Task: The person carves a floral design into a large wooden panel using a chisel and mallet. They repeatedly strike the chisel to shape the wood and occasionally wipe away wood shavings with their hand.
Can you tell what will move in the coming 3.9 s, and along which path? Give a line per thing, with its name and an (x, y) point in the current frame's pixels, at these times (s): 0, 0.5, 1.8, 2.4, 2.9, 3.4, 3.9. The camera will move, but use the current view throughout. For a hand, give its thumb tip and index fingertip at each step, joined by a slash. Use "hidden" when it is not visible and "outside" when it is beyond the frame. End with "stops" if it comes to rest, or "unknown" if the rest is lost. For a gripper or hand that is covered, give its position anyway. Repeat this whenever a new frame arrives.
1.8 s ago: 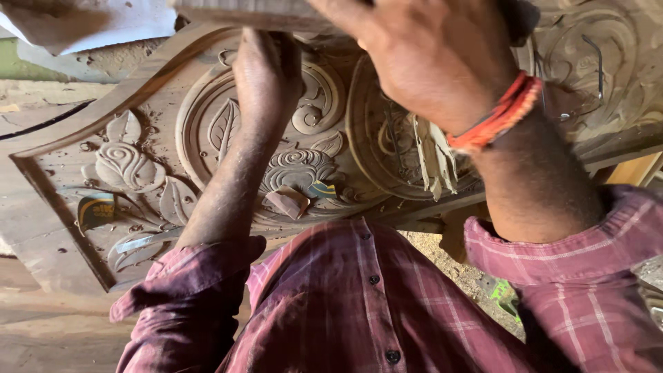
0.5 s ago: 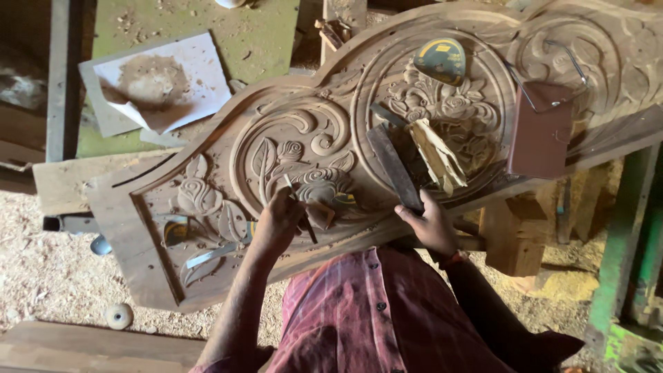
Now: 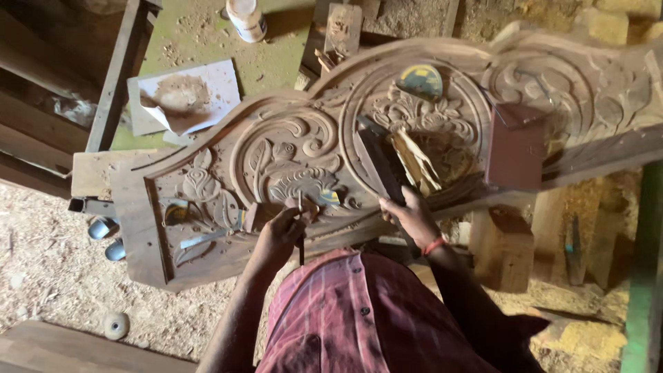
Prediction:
thin metal chisel: (301, 228) (313, 241) (306, 202) (307, 169) (332, 167) (311, 158) (300, 84)
left hand: (303, 219)/(304, 211) (317, 236)/(318, 225) (310, 205)/(309, 194) (302, 176)/(307, 172) (332, 177)/(336, 177) (310, 154)/(313, 150) (313, 92)/(300, 85)

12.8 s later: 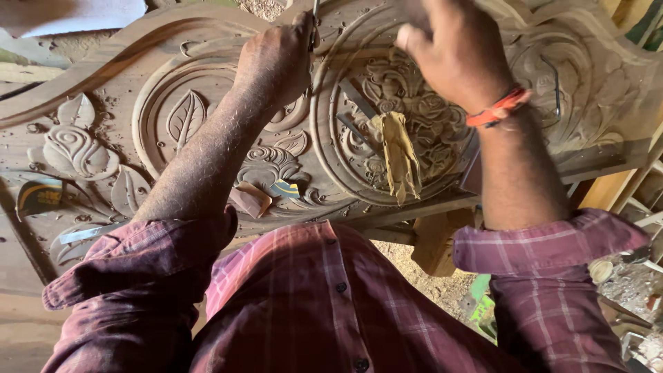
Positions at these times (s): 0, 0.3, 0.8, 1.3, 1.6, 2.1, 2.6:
thin metal chisel: (313, 39) (314, 42) (318, 44) (321, 41) (322, 43) (322, 53) (325, 58)
dark wooden block mallet: hidden (433, 18) (394, 31) (442, 29) (427, 33) (416, 45) (400, 46)
left hand: (293, 46)/(301, 23) (294, 48)/(307, 19) (298, 47)/(305, 27) (302, 50)/(307, 31) (304, 53)/(313, 31) (306, 51)/(316, 38) (311, 54)/(317, 49)

